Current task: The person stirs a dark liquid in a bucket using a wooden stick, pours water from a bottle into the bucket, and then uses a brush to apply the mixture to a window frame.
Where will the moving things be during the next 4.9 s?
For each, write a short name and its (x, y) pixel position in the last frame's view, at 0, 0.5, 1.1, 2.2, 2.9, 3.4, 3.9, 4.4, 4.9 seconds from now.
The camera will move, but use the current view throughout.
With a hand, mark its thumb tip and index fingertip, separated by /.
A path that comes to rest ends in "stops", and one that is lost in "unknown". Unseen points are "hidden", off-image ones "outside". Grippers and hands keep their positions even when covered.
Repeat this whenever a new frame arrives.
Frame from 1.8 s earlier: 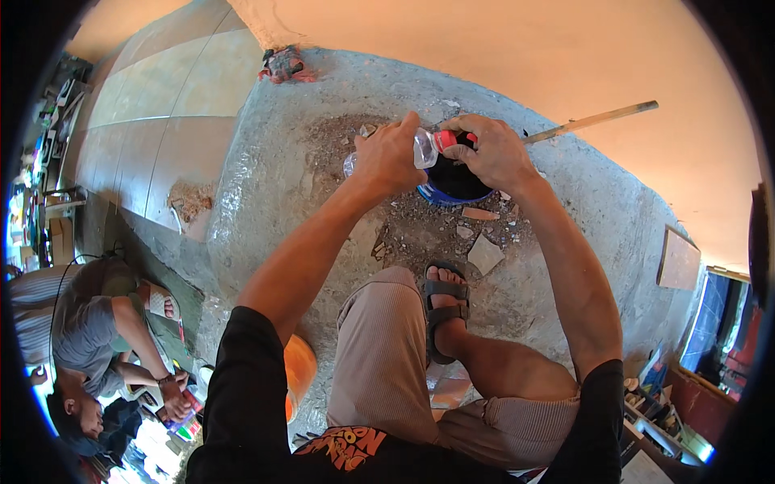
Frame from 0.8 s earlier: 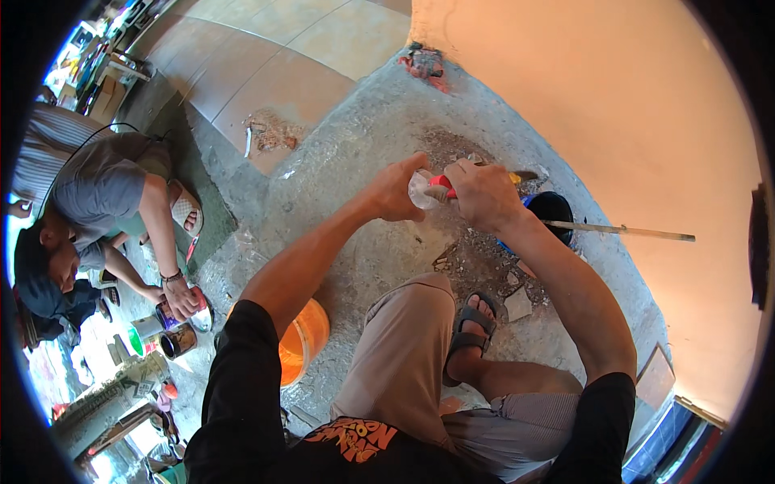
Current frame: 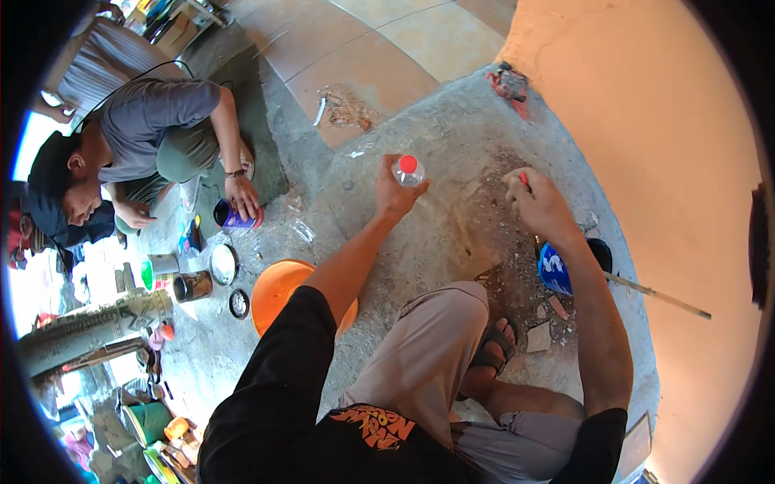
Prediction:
paintbrush with black bristles: (524, 180) (551, 197) (545, 207) (542, 210) stops
long wooden stick: (644, 289) (644, 289) (644, 289) (641, 320) (630, 330) (653, 286) (636, 319) (630, 323) (640, 303)
left hand: (428, 178)/(403, 154) (409, 203)/(380, 184) (559, 222)/(568, 233) (548, 232)/(547, 240) (556, 241)/(547, 239) stops
right hand: (511, 178)/(508, 181) (546, 188)/(545, 181) (574, 253)/(581, 242) (622, 283)/(619, 286) (606, 290)/(605, 292) (635, 263)/(624, 267) (628, 282)/(617, 297) (618, 285)/(607, 297) (623, 271)/(609, 284)

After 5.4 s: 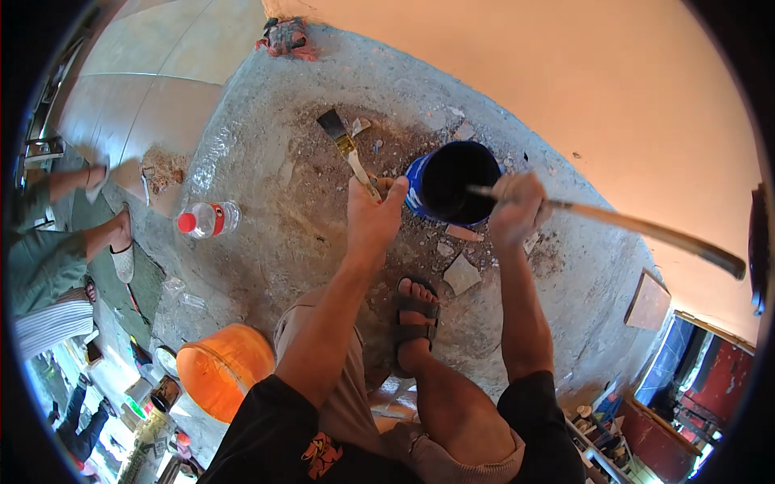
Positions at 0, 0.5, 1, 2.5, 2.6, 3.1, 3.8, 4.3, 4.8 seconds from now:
paintbrush with black bristles: (350, 152) (349, 152) (354, 153) (370, 156) (367, 159) (372, 192) (366, 176) (372, 166) (371, 164)
long wooden stick: (572, 207) (568, 197) (568, 222) (572, 234) (569, 240) (555, 209) (567, 213) (577, 238) (570, 233)
left hand: (401, 173)/(380, 173) (402, 175)/(380, 176) (406, 174)/(386, 176) (406, 188)/(389, 180) (404, 190)/(388, 181) (415, 206)/(401, 206) (413, 199)/(392, 189) (421, 193)/(395, 183) (420, 195)/(394, 185)
right hand: (514, 173)/(506, 198) (532, 175)/(516, 201) (516, 180)/(508, 202) (518, 185)/(508, 203) (508, 189)/(501, 209) (509, 175)/(496, 195) (512, 184)/(505, 201) (516, 190)/(511, 208) (510, 191)/(503, 203)

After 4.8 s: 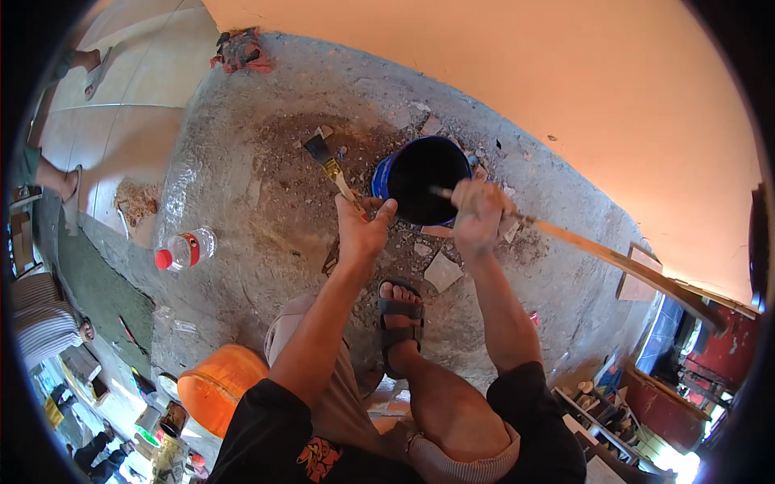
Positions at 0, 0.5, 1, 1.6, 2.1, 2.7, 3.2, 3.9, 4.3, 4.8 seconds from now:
long wooden stick: (547, 227) (544, 212) (552, 238) (535, 222) (559, 224) (556, 238) (541, 199) (553, 231) (557, 247) (540, 233)
right hand: (480, 190)/(474, 202) (479, 189)/(475, 203) (495, 191)/(488, 211) (475, 188)/(469, 210) (497, 180)/(485, 203) (476, 186)/(471, 201) (477, 181)/(471, 198) (483, 190)/(475, 207) (488, 196)/(479, 212) (493, 193)/(480, 213)

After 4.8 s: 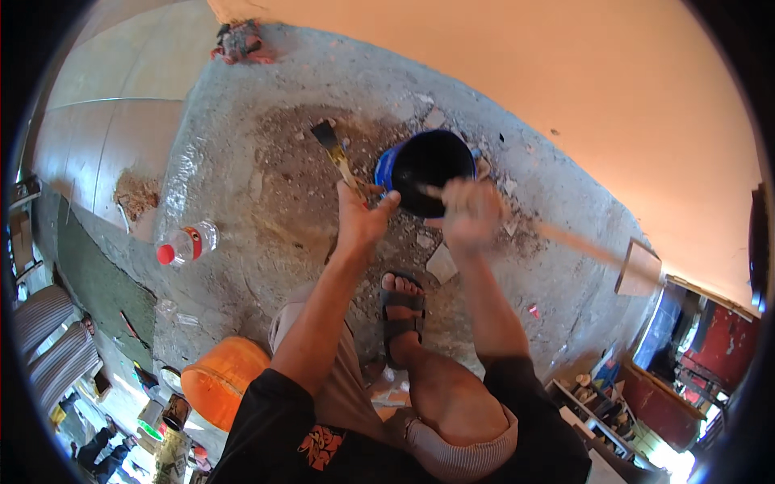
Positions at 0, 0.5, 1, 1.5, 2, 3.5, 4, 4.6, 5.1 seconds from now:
long wooden stick: (542, 229) (544, 236) (550, 211) (550, 229) (537, 229) (536, 223) (557, 199) (555, 210) (551, 247)
right hand: (497, 188)/(484, 207) (483, 187)/(479, 210) (497, 183)/(489, 204) (491, 194)/(479, 209) (477, 178)/(471, 196) (466, 188)/(463, 201) (478, 162)/(480, 187) (497, 190)/(486, 210) (505, 174)/(491, 194)

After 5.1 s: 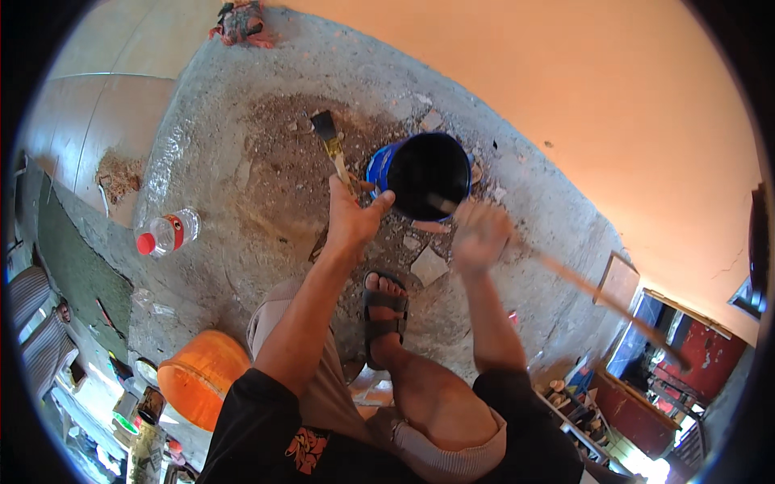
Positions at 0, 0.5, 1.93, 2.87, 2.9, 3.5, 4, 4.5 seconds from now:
long wooden stick: (542, 259) (531, 255) (536, 222) (539, 212) (532, 194) (537, 242) (552, 253) (556, 210)
right hand: (503, 184)/(487, 202) (513, 179)/(499, 191) (479, 193)/(468, 209) (478, 173)/(475, 198) (480, 170)/(475, 195) (483, 191)/(478, 213) (508, 195)/(488, 216) (502, 183)/(489, 205)

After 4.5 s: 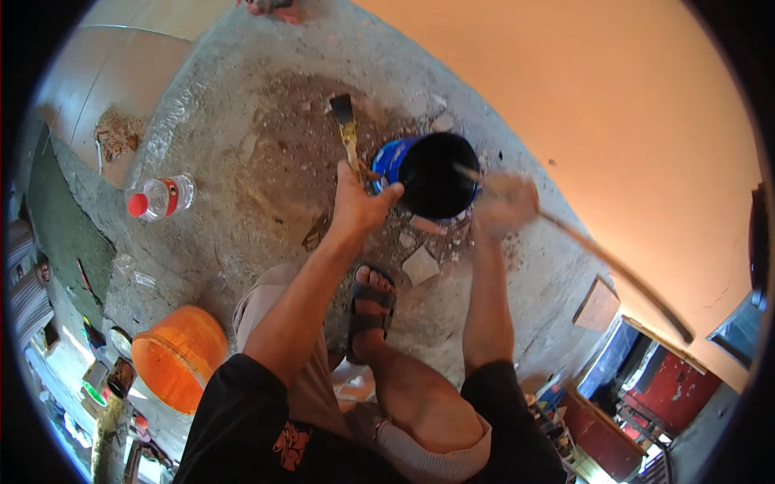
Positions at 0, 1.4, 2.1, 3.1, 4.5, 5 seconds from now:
long wooden stick: (559, 225) (554, 235) (543, 247) (543, 254) (524, 255) (525, 282)
right hand: (512, 192)/(495, 212) (498, 197)/(488, 218) (504, 193)/(487, 213) (502, 197)/(488, 218) (488, 193)/(468, 208) (461, 227)/(451, 231)

